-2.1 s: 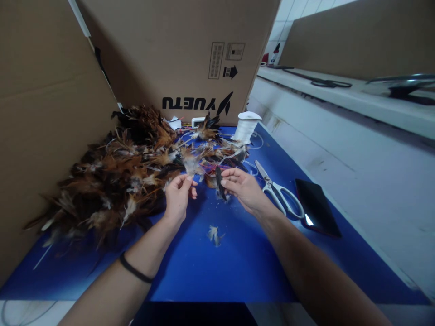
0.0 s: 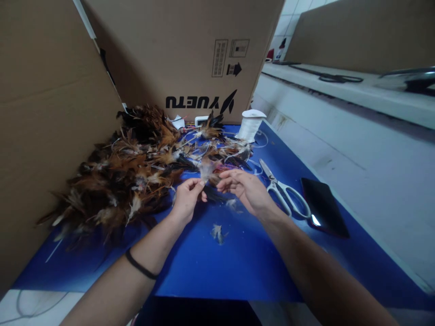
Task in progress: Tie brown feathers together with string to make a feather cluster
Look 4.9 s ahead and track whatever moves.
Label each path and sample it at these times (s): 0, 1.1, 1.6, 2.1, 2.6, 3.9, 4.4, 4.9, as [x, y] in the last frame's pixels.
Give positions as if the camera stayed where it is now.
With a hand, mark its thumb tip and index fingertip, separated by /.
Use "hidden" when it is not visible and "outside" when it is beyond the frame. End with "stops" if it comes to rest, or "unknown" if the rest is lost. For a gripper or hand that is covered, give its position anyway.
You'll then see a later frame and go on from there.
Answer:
feather cluster: [207, 170] [212, 175] [213, 176] [214, 176] [213, 174] [207, 170] [209, 170] [198, 166]
black feather: [215, 195] [212, 207] [214, 182] hidden hidden hidden hidden hidden
left hand: [208, 181]/[206, 184] [211, 186]/[210, 188] [214, 186]/[212, 191] [215, 187]/[213, 190] [214, 187]/[213, 189] [211, 182]/[208, 185] [211, 184]/[208, 187] [204, 178]/[201, 181]
right hand: [228, 178]/[221, 179] [213, 195]/[207, 196] [214, 188]/[213, 188] [214, 184]/[215, 187] [214, 184]/[215, 187] [222, 185]/[221, 190] [223, 205]/[224, 211] [235, 187]/[228, 186]

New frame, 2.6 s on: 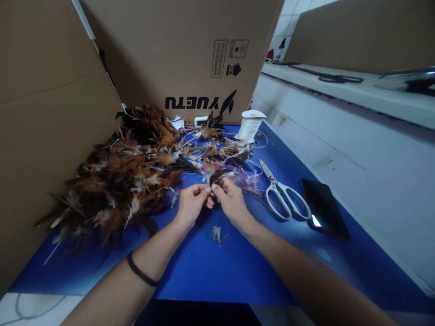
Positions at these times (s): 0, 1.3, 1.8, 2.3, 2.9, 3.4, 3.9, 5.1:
feather cluster: [213, 176] [207, 171] [208, 172] [197, 167] [198, 168] [200, 168] [202, 169] [213, 179]
left hand: [214, 188]/[212, 191] [210, 184]/[207, 187] [211, 185]/[208, 189] [203, 180]/[200, 182] [204, 180]/[202, 183] [204, 181]/[203, 184] [206, 181]/[205, 184] [216, 188]/[211, 190]
right hand: [213, 185]/[215, 189] [222, 186]/[220, 191] [222, 206]/[224, 213] [235, 188]/[228, 188] [224, 186]/[222, 184] [229, 182]/[227, 184] [229, 185]/[228, 175] [220, 191]/[218, 177]

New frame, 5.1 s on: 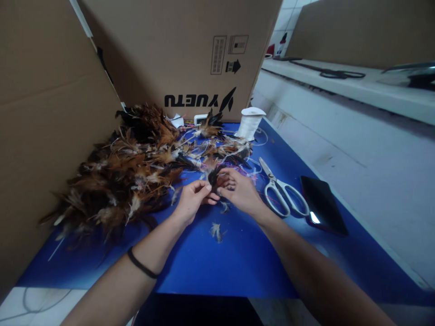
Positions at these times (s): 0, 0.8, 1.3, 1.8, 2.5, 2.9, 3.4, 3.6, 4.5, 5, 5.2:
feather cluster: [212, 177] [205, 171] [212, 174] [214, 175] [214, 176] [216, 178] [216, 177] [214, 175] [198, 167] [212, 176] [213, 176]
left hand: [215, 186]/[210, 187] [209, 182]/[205, 184] [214, 185]/[212, 189] [213, 184]/[211, 189] [210, 185]/[211, 189] [212, 186]/[212, 190] [212, 186]/[213, 192] [210, 183]/[211, 191] [201, 177]/[200, 183] [209, 185]/[210, 192] [209, 186]/[212, 192]
right hand: [220, 189]/[217, 174] [228, 175]/[232, 166] [224, 178]/[230, 167] [220, 182]/[225, 171] [221, 183]/[225, 172] [222, 185]/[224, 173] [218, 184]/[225, 174] [223, 179]/[229, 170] [225, 179]/[225, 183] [216, 184]/[217, 184] [217, 186]/[215, 185]

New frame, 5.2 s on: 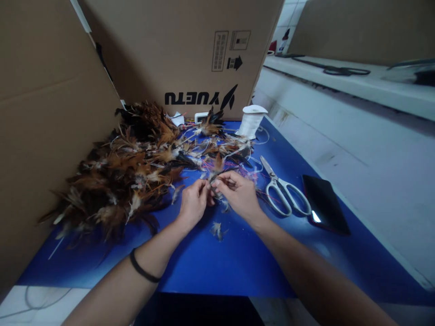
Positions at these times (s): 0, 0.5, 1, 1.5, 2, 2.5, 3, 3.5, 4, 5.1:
feather cluster: [214, 175] [214, 174] [215, 174] [214, 174] [207, 169] [196, 167] [201, 166] [213, 174] [205, 170] [199, 166]
brown feather: [214, 187] [214, 187] [214, 187] [214, 187] [214, 187] [212, 185] [217, 176] [221, 176] [225, 174] [223, 185]
left hand: [210, 185]/[212, 191] [210, 185]/[212, 192] [211, 185]/[213, 191] [211, 185]/[213, 191] [207, 180]/[207, 187] [199, 174]/[200, 182] [203, 177]/[203, 184] [214, 183]/[210, 186] [209, 180]/[206, 185] [204, 177]/[201, 180]
right hand: [218, 184]/[216, 184] [217, 183]/[215, 183] [218, 183]/[215, 183] [217, 184]/[214, 185] [222, 184]/[218, 183] [219, 194]/[216, 195] [223, 182]/[222, 183] [219, 182]/[222, 184] [231, 172]/[236, 180] [227, 179]/[227, 183]

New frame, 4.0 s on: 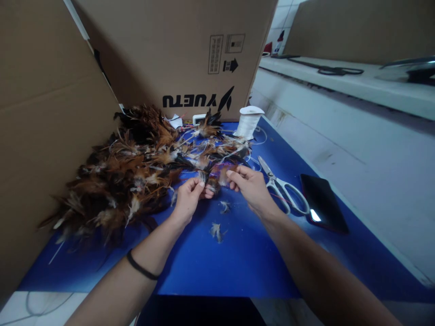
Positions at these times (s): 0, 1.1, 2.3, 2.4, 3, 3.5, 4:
feather cluster: [203, 172] [197, 167] [206, 172] [205, 172] [197, 169] [192, 167] [192, 167]
brown feather: [223, 175] [221, 187] [217, 191] [217, 190] [216, 187] [219, 189] [222, 188]
left hand: [207, 181]/[205, 186] [202, 179]/[200, 182] [208, 182]/[206, 185] [207, 181]/[205, 185] [200, 177]/[198, 180] [196, 175]/[194, 178] [196, 175]/[193, 177]
right hand: [229, 173]/[234, 181] [225, 180]/[225, 184] [211, 196]/[218, 195] [213, 193]/[219, 195] [221, 187]/[220, 188] [233, 191]/[232, 194] [234, 186]/[233, 189]

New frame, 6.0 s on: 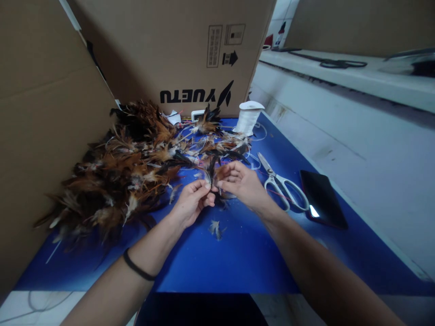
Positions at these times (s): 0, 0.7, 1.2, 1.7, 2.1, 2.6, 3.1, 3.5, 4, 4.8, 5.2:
feather cluster: [210, 172] [212, 172] [214, 174] [215, 175] [217, 176] [217, 177] [207, 167] [204, 164] [209, 169] stops
brown feather: hidden hidden hidden hidden hidden hidden [218, 186] [218, 187] [222, 179] [225, 179] [227, 182]
left hand: [212, 185]/[211, 189] [213, 186]/[214, 189] [217, 189]/[218, 195] [218, 191]/[218, 197] [219, 192]/[218, 199] [220, 194]/[217, 197] [210, 182]/[207, 185] [208, 180]/[206, 185] [212, 184]/[209, 188] [214, 186]/[213, 191] [214, 187]/[213, 194]
right hand: [219, 183]/[225, 173] [217, 182]/[218, 183] [220, 182]/[221, 180] [221, 185]/[221, 184] [225, 186]/[222, 184] [224, 186]/[224, 183] [223, 193]/[227, 196] [229, 196]/[228, 200] [221, 180]/[224, 175] [218, 179]/[221, 176] [218, 182]/[221, 177]

